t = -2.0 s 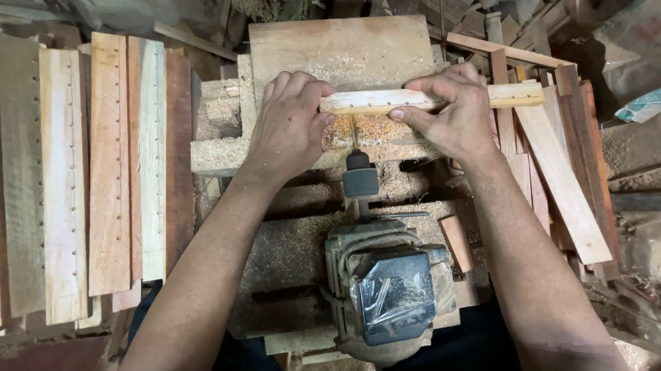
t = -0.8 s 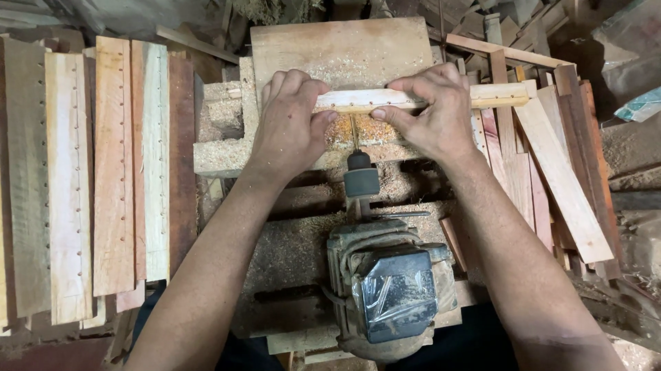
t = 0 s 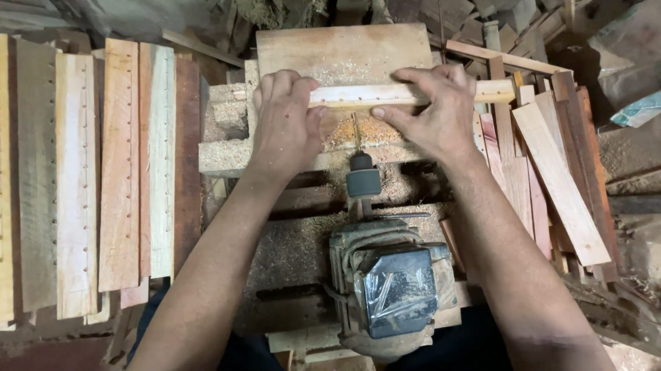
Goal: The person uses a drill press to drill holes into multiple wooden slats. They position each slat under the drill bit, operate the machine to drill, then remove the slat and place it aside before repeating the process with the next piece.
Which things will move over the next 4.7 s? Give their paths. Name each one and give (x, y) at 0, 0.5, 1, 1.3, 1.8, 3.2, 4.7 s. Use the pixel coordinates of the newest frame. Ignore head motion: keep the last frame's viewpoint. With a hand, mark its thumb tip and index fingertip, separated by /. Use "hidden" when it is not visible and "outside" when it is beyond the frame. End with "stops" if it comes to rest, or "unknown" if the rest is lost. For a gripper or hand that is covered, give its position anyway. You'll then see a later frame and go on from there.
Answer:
pale yellow-edged wooden slat: (396, 95) (391, 99) (391, 103) (389, 107) (374, 99) (357, 100) (348, 101)
left hand: (321, 111)/(317, 93) (327, 113)/(317, 90) (325, 117)/(316, 95) (323, 120)/(318, 107) (327, 112)/(319, 97) stops
right hand: (380, 112)/(399, 79) (380, 114)/(395, 85) (380, 118)/(397, 89) (382, 117)/(397, 96) (377, 113)/(394, 90) stops

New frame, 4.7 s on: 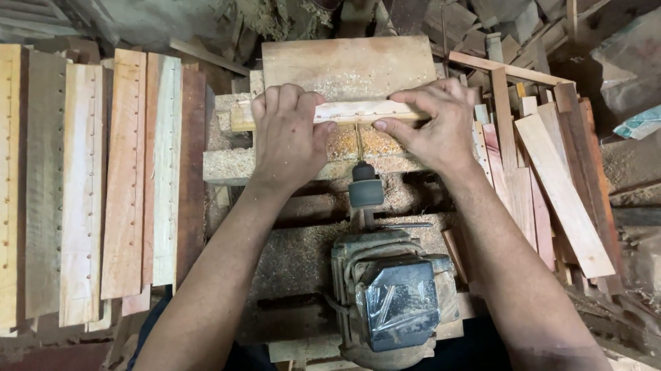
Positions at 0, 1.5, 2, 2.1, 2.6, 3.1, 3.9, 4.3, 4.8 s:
pale yellow-edged wooden slat: (351, 112) (331, 113) (330, 117) (331, 121) (311, 113) (310, 120) (290, 116) (290, 121) (269, 116)
left hand: (332, 125)/(320, 110) (335, 123)/(326, 110) (336, 128)/(326, 114) (337, 130)/(327, 116) (337, 124)/(330, 108) (339, 128)/(332, 116) (340, 125)/(332, 109) (339, 130)/(332, 115) (339, 125)/(333, 107)

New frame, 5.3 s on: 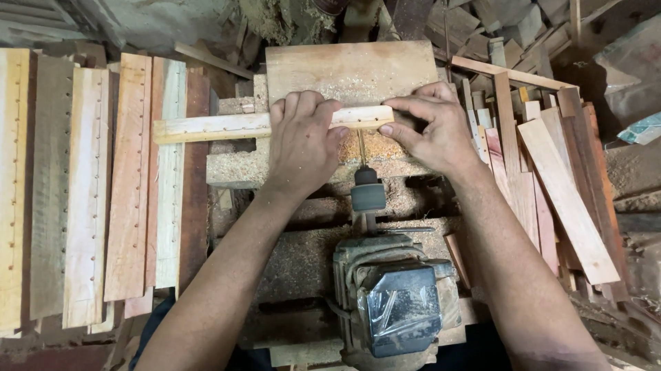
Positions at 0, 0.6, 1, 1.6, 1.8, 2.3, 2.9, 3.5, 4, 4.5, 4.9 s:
pale yellow-edged wooden slat: (274, 125) (264, 120) (256, 123) (257, 129) (256, 128) (286, 110) (543, 184) (504, 164) stops
wooden slat with reddish-brown face: (196, 177) (196, 177) (196, 177) (196, 177) (196, 177) (196, 177) (196, 177) (196, 177) (200, 182) (210, 178) (284, 138)
left hand: (342, 126)/(338, 112) (336, 125)/(336, 109) (341, 131)/(336, 112) (342, 132)/(338, 118) (342, 135)/(337, 120) (336, 126)/(342, 104) (521, 231)/(532, 197) (496, 192)/(490, 183) (184, 216)/(177, 219) (180, 250)/(191, 251) (210, 217)/(225, 202)
right hand: (387, 128)/(390, 107) (379, 125)/(380, 104) (372, 125)/(372, 105) (372, 128)/(372, 111) (373, 133)/(375, 113) (375, 132)/(374, 94) (540, 238)/(551, 230) (482, 197)/(496, 170) (202, 186)/(192, 163) (167, 179)/(199, 186) (231, 133)/(277, 154)

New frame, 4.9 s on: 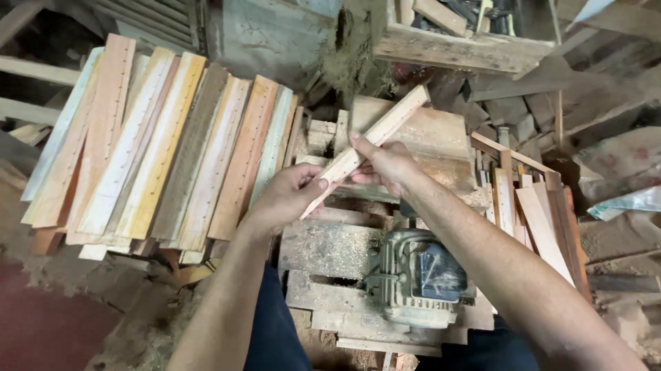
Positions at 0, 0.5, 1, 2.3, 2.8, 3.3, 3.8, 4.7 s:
wooden slat with reddish-brown face: (364, 150) (429, 148) (460, 160) (461, 162) (460, 163) (459, 162) (459, 164) (453, 162)
left hand: (323, 182)/(328, 178) (387, 148)/(390, 131) (396, 157)/(402, 142) (396, 159)/(396, 144) (397, 159)/(396, 145) (406, 160)/(405, 142) stops
right hand: (348, 133)/(360, 158) (418, 160)/(417, 137) (435, 165)/(446, 146) (429, 160)/(441, 147) (428, 160)/(440, 147) (428, 162)/(440, 148) (428, 162)/(440, 151) (427, 164)/(442, 144)

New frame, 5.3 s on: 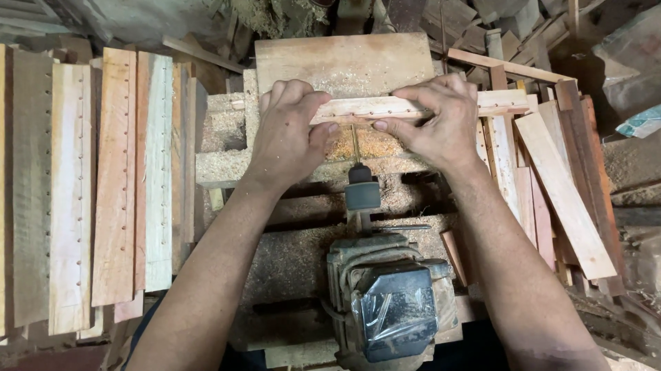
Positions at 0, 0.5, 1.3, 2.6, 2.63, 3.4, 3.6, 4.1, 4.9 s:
wooden slat with reddish-brown face: (408, 106) (409, 108) (408, 109) (401, 107) (399, 106) (393, 108) (394, 109) (394, 112) (376, 107)

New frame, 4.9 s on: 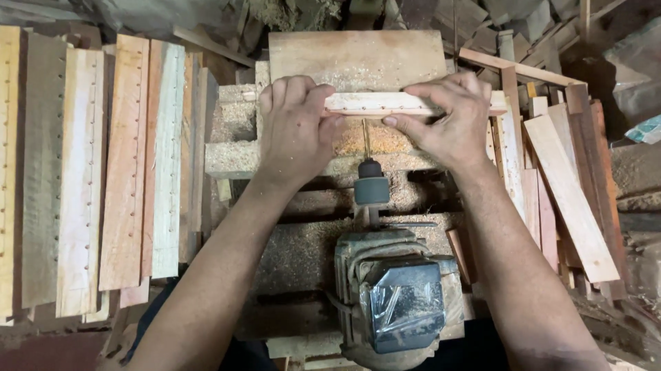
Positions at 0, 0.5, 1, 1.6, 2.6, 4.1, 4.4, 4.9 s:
wooden slat with reddish-brown face: (387, 103) (388, 106) (383, 108) (363, 106) (349, 104) (324, 105) (323, 108) (322, 111)
left hand: (338, 121)/(330, 95) (346, 123)/(331, 98) (341, 121)/(330, 99) (343, 120)/(330, 94) (344, 118)/(332, 93) (350, 112)/(332, 92) (348, 119)/(333, 95) (343, 125)/(332, 99)

